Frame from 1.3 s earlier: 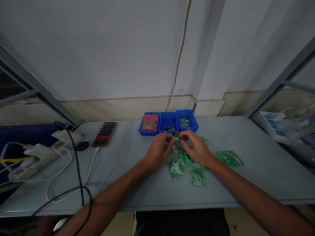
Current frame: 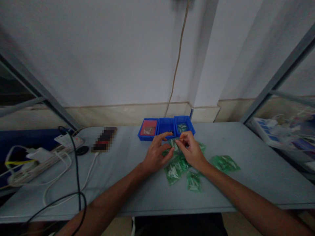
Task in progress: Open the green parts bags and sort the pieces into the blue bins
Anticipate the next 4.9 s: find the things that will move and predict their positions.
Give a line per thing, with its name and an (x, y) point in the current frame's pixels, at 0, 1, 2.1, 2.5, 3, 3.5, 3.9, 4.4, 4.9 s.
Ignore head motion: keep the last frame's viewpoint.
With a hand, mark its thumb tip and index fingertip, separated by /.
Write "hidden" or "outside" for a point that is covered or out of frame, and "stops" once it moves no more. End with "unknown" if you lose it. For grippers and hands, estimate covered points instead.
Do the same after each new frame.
left hand: (173, 149)/(172, 151) (169, 146)/(172, 140) (167, 143)/(168, 134) (168, 141)/(168, 144) (168, 142)/(169, 148) (168, 146)/(173, 137) (168, 147)/(173, 142) (167, 142)/(168, 145) (170, 145)/(167, 150)
right hand: (177, 141)/(179, 140) (174, 143)/(178, 150) (178, 139)/(179, 146) (177, 141)/(177, 145) (173, 147)/(170, 143) (176, 141)/(178, 144) (175, 142)/(181, 148) (177, 145)/(175, 145) (174, 144)/(181, 149)

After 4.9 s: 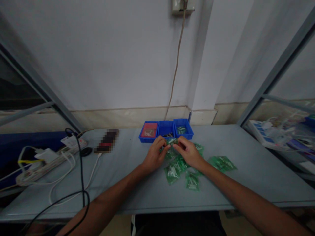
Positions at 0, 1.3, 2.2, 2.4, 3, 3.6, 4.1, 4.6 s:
left hand: (170, 145)/(166, 150) (173, 147)/(170, 151) (171, 146)/(169, 151) (172, 146)/(170, 151) (173, 147)/(170, 153) (175, 148)/(168, 153) (171, 143)/(167, 147) (167, 142)/(169, 138)
right hand: (173, 145)/(180, 149) (174, 145)/(175, 149) (173, 147)/(179, 153) (174, 147)/(180, 153) (175, 146)/(179, 152) (175, 146)/(179, 152) (176, 147)/(175, 142) (177, 141)/(180, 148)

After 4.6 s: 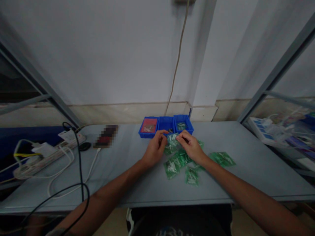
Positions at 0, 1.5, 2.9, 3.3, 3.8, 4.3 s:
left hand: (167, 138)/(168, 134) (168, 143)/(172, 135) (167, 135)/(168, 142) (171, 143)/(174, 137) (168, 137)/(166, 144) (168, 137)/(169, 143)
right hand: (177, 136)/(180, 143) (177, 137)/(177, 135) (175, 140)/(175, 142) (179, 135)/(180, 134) (178, 140)/(176, 135) (176, 140)/(175, 141)

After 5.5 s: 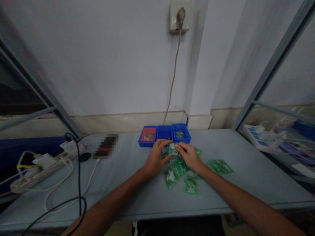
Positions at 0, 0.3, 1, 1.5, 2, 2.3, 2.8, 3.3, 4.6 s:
left hand: (170, 153)/(172, 143) (166, 145)/(165, 152) (170, 155)/(172, 142) (170, 149)/(170, 151) (170, 147)/(169, 151) (172, 149)/(170, 153) (169, 148)/(169, 149) (172, 150)/(171, 153) (172, 150)/(171, 154)
right hand: (176, 146)/(180, 154) (174, 150)/(173, 141) (175, 145)/(179, 153) (174, 148)/(173, 148) (172, 150)/(173, 151) (174, 150)/(176, 152) (175, 148)/(176, 149) (175, 148)/(178, 154) (174, 147)/(179, 154)

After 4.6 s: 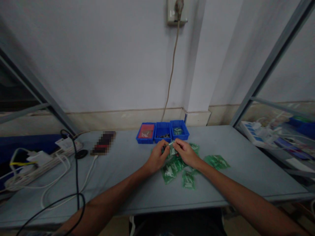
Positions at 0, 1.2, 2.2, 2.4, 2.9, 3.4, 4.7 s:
small green plastic parts bag: (172, 148) (171, 146) (172, 143) (170, 143) (168, 143) (167, 143) (172, 148)
left hand: (170, 146)/(169, 151) (169, 142)/(167, 147) (167, 142)/(168, 145) (166, 142)/(166, 144) (165, 141)/(165, 144) (163, 140)/(163, 136) (167, 149)/(170, 144)
right hand: (172, 144)/(177, 150) (174, 141)/(177, 147) (176, 137)/(177, 141) (176, 139)/(177, 140) (173, 144)/(174, 142) (173, 145)/(172, 144) (174, 141)/(176, 140)

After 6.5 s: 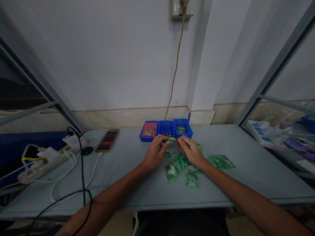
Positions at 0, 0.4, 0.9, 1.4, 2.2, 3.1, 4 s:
left hand: (169, 143)/(170, 142) (168, 141)/(168, 146) (169, 146)/(175, 142) (168, 141)/(169, 140) (171, 144)/(171, 143) (171, 148)/(176, 139) (167, 141)/(164, 148)
right hand: (179, 140)/(176, 146) (178, 142)/(174, 140) (178, 140)/(179, 140) (175, 144)/(176, 143) (178, 141)/(177, 144) (180, 137)/(181, 147) (175, 145)/(171, 141)

